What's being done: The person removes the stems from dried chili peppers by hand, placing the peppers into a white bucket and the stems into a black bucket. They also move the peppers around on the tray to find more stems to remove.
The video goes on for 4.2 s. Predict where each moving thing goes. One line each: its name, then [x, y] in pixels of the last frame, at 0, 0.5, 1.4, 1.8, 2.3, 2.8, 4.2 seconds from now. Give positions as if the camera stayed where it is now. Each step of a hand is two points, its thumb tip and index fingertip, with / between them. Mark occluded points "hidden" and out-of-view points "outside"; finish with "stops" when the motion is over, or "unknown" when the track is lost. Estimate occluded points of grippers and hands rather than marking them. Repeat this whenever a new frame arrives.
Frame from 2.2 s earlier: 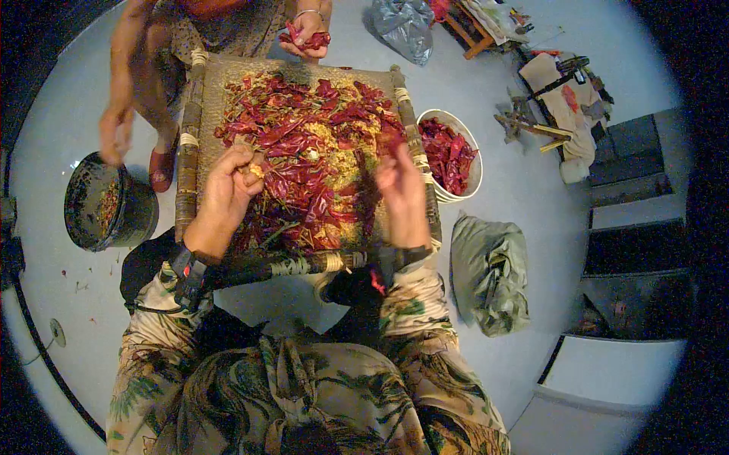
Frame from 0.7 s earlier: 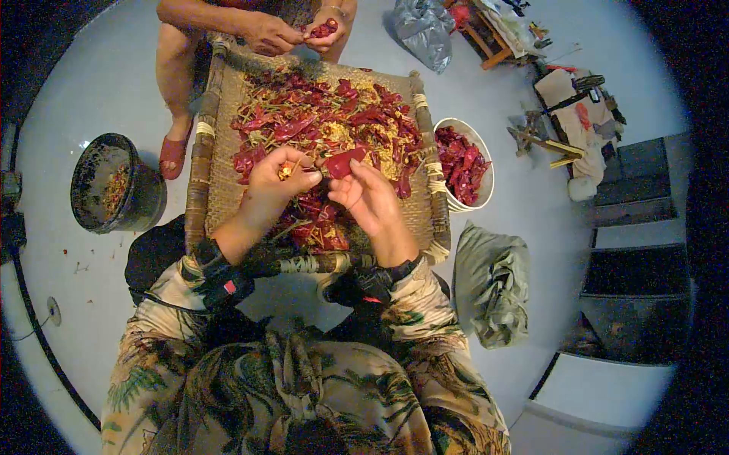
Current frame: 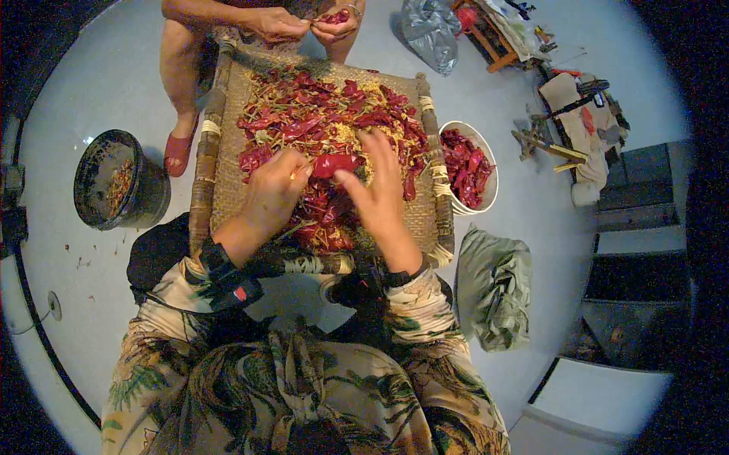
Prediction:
dried red chili pepper: [334, 166] [327, 176] [324, 182] [321, 185] [323, 185] [323, 183] [373, 158]
handful of chili stems: [296, 174] [293, 174] [286, 175] [291, 180] [297, 186] [296, 199] [150, 145]
left hand: [307, 170]/[301, 169] [315, 177]/[309, 173] [308, 178]/[303, 175] [312, 190]/[310, 185] [313, 187]/[307, 189] [308, 182]/[308, 187] [144, 151]/[150, 156]
right hand: [341, 173]/[367, 137] [325, 184]/[330, 170] [329, 188]/[331, 180] [331, 194]/[331, 189] [338, 191]/[330, 180] [327, 188]/[327, 177] [368, 156]/[358, 157]

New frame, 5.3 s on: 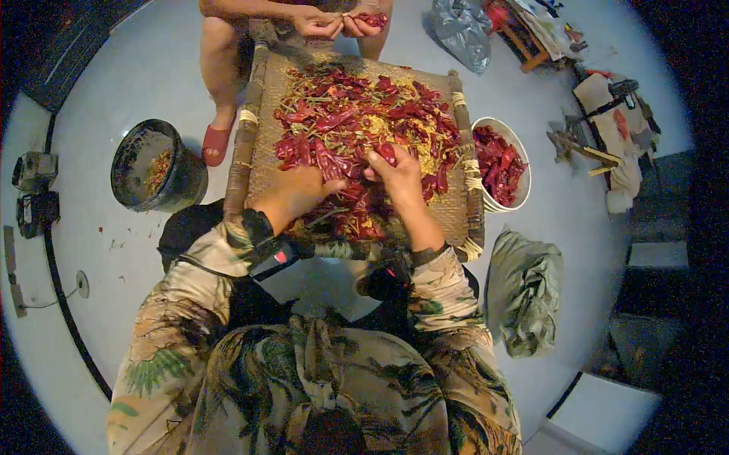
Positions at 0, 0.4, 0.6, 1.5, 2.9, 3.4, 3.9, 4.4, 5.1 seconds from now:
dried red chili pepper: [386, 154] [387, 154] [370, 170] [361, 173] [368, 176] hidden hidden hidden hidden
dried red chili pepper: [328, 164] [340, 149] [346, 152] [353, 165] [352, 164] [366, 169] [363, 174] [352, 182] [525, 145]
left hand: [339, 186]/[315, 189] [337, 174]/[322, 174] [338, 176]/[324, 169] [340, 161]/[335, 155] [337, 150]/[333, 150] [346, 160]/[344, 148] [341, 159]/[335, 159] [335, 154]/[337, 163] [309, 127]/[314, 124]
right hand: [370, 152]/[372, 152] [368, 156]/[370, 146] [359, 171]/[360, 147] [350, 177]/[356, 151] [354, 181]/[358, 161] [352, 170]/[352, 163] [340, 184]/[338, 172] [340, 189]/[343, 176] [518, 140]/[526, 134]

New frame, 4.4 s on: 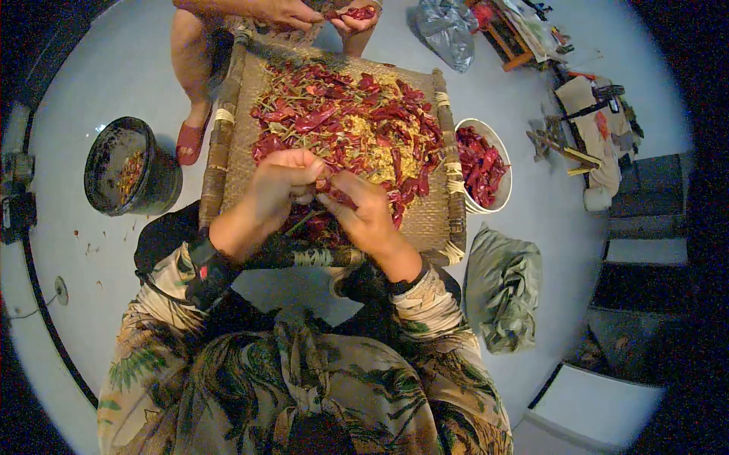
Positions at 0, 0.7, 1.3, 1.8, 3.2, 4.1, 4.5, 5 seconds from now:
dried red chili pepper: [336, 192] [513, 152] hidden hidden hidden hidden hidden hidden
handful of chili stems: hidden [298, 151] [307, 154] [315, 156] [291, 139] stops
left hand: [319, 163]/[320, 172] [290, 132]/[296, 128] [298, 143]/[302, 139] [308, 152]/[311, 148] [280, 126]/[284, 121] stops
right hand: [324, 200]/[327, 186] [506, 148]/[514, 142] [465, 145]/[470, 139] [391, 143]/[398, 134] [307, 187]/[310, 151] [348, 171]/[369, 139] [345, 189]/[357, 153] [319, 151]/[339, 127]

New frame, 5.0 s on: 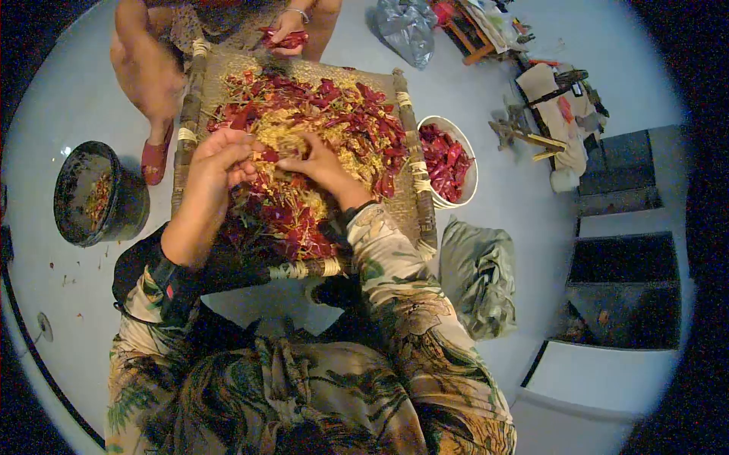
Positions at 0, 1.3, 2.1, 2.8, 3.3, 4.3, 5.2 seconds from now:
right hand: [283, 164]/[301, 136] [371, 174]/[394, 152] [279, 248]/[252, 222] [368, 142]/[384, 113] [370, 107]/[385, 95] [329, 184]/[332, 147] [344, 184]/[354, 155]

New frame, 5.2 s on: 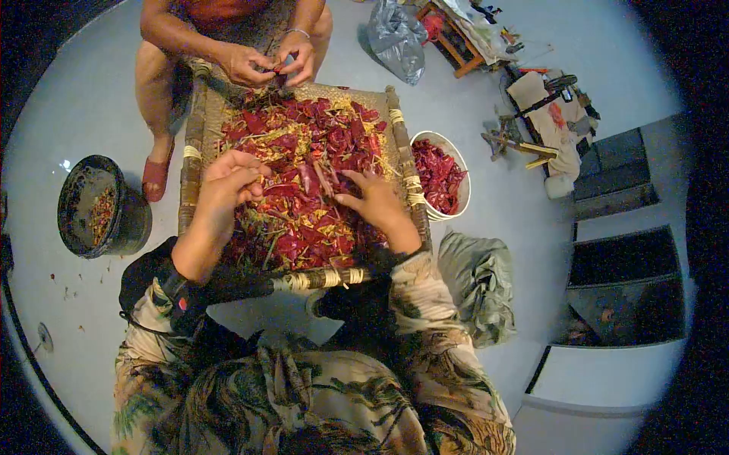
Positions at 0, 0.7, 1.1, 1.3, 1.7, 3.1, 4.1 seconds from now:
dried red chili pepper: hidden [300, 179] [272, 168] [277, 165] [286, 174] [322, 195] [326, 194]
left hand: [255, 170]/[257, 166] [309, 190]/[300, 173] [284, 170]/[281, 164] [288, 173]/[287, 168] [294, 182]/[294, 177] [310, 202]/[297, 198] [312, 207]/[305, 206]
right hand: [342, 199]/[350, 171] [307, 232]/[299, 204] [305, 230]/[300, 197] [321, 203]/[324, 170] [347, 178]/[342, 156] [326, 188]/[329, 189] [318, 196]/[317, 194]

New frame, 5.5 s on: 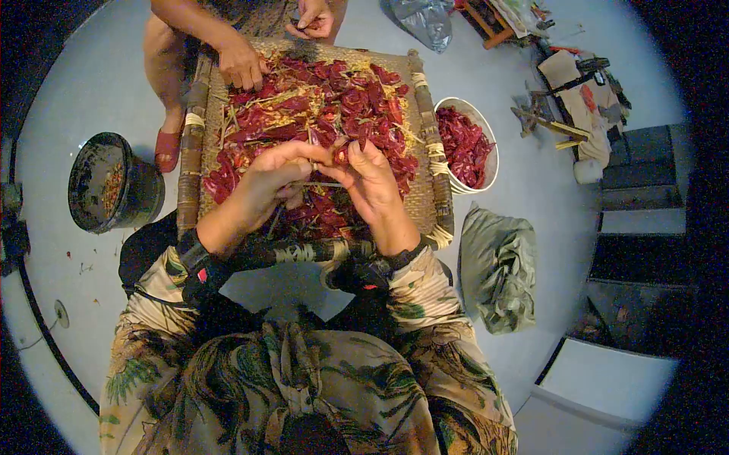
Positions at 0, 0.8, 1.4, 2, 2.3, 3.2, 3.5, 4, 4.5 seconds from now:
dried red chili pepper: hidden hidden hidden hidden hidden [343, 145] [332, 148] [320, 153] [314, 162]
handful of chili stems: [308, 168] [303, 164] [299, 162] [304, 154] [284, 164] [295, 162] [298, 163] [302, 148] hidden
left hand: [315, 162]/[315, 168] [313, 174]/[311, 166] [312, 161]/[308, 164] [293, 153]/[298, 154] [290, 153]/[303, 141] [321, 169]/[313, 164] [311, 164]/[307, 158] [301, 158]/[298, 151] [300, 163]/[297, 157]
right hand: [355, 142]/[341, 143] [323, 156]/[330, 163] [347, 145]/[330, 150] [484, 138]/[466, 126] [396, 135]/[396, 129] [349, 142]/[353, 153] [338, 149]/[338, 157] [311, 171]/[328, 134] [319, 171]/[322, 164]

